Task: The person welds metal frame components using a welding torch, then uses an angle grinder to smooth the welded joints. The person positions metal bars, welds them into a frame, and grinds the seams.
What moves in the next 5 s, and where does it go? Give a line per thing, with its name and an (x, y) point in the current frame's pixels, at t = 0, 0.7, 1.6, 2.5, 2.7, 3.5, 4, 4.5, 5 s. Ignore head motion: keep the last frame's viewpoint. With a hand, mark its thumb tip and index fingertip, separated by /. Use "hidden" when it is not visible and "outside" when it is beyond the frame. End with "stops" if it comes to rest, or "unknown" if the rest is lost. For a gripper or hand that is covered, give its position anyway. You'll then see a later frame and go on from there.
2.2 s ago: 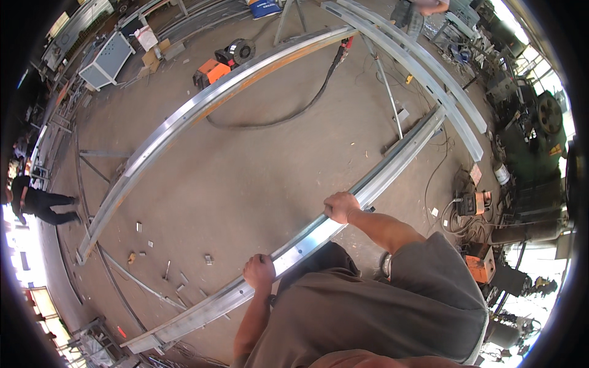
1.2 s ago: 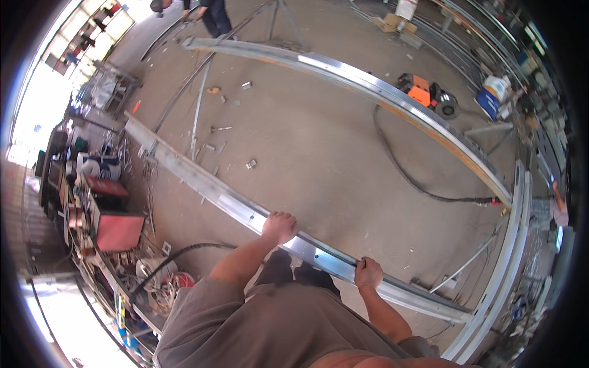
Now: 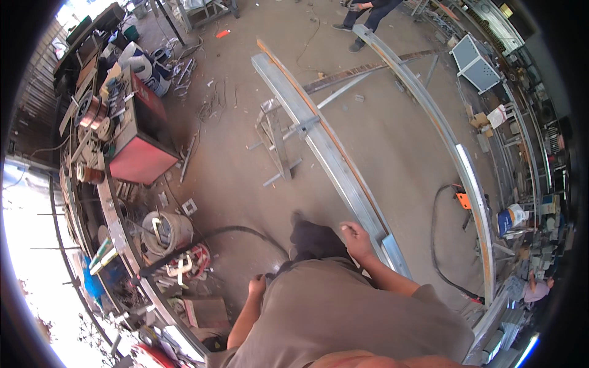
left hand: (266, 276)/(262, 276) (198, 197)/(201, 201) (176, 79)/(176, 83) outside outside outside outside outside outside
right hand: (345, 228)/(342, 226) (245, 110)/(245, 111) (226, 26)/(227, 29) (275, 18)/(274, 20) (285, 12)/(285, 13) outside/(295, 5) outside outside outside

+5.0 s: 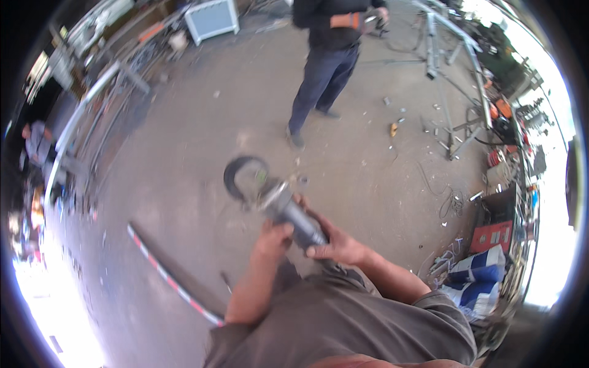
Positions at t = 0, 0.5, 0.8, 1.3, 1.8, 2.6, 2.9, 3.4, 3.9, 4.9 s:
angle grinder: (294, 219) (355, 233) (354, 238) (338, 263) (334, 276) (336, 279) (335, 285) (369, 277) (444, 244) (509, 196)
grey flap disc: (245, 178) (338, 187) (343, 196) (298, 235) (298, 247) (300, 250) (297, 288) (398, 229) (484, 200) (534, 192)
left hand: (289, 229)/(298, 195) (374, 254)/(367, 218) (320, 252)/(343, 215) (288, 254)/(318, 237) (284, 265)/(322, 246) (290, 269)/(325, 249) (278, 271)/(321, 256) (337, 241)/(374, 249) (449, 199)/(455, 217) (510, 167)/(514, 186)
right hand: (307, 252)/(306, 216) (360, 259)/(370, 223) (361, 259)/(373, 227) (362, 285)/(362, 253) (285, 223)/(269, 222) (291, 229)/(281, 228) (317, 263)/(290, 262) (379, 217)/(360, 210) (465, 194)/(450, 184) (518, 203)/(515, 199)

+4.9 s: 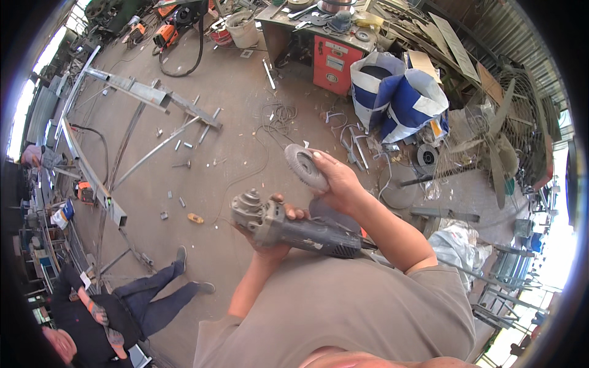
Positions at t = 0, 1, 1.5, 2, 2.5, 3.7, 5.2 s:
angle grinder: (299, 233) (247, 45) (257, 26) (263, 17) (261, 18) (246, 25) (299, 14)
grey flap disc: (306, 167) (296, 7) (312, 3) outside outside hidden hidden
thin dark cutting disc: hidden (315, 21) (315, 21) (312, 23) outside (205, 29) (263, 10)
left hand: (230, 221)/(276, 198) (217, 45)/(231, 37) (228, 28)/(236, 24) (239, 20)/(243, 16) (237, 22)/(241, 18) (223, 36)/(233, 33) (268, 26)/(273, 20)
right hand: (315, 155)/(302, 152) (324, 35)/(320, 37) (324, 32)/(319, 35) (320, 34)/(320, 35) (278, 5)/(278, 9) (211, 33)/(220, 36) outside/(246, 6)

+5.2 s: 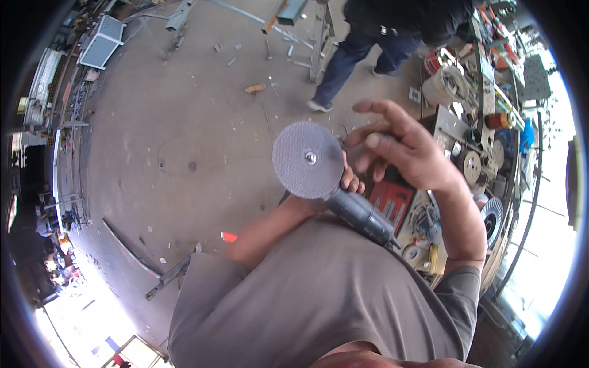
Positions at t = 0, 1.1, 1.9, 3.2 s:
angle grinder: (353, 210) hidden (286, 194) (272, 215)
thin dark cutting disc: (308, 160) (224, 154) (239, 155) (235, 186)
grinder lock nut: hidden hidden (224, 148) (208, 188)
left hand: (327, 157)/(341, 164) (279, 161)/(287, 156) (277, 169)/(276, 152) (261, 194)/(265, 166)
right hand: (372, 138)/(357, 111) (233, 172)/(214, 157) (230, 160)/(226, 137) (218, 190)/(202, 176)

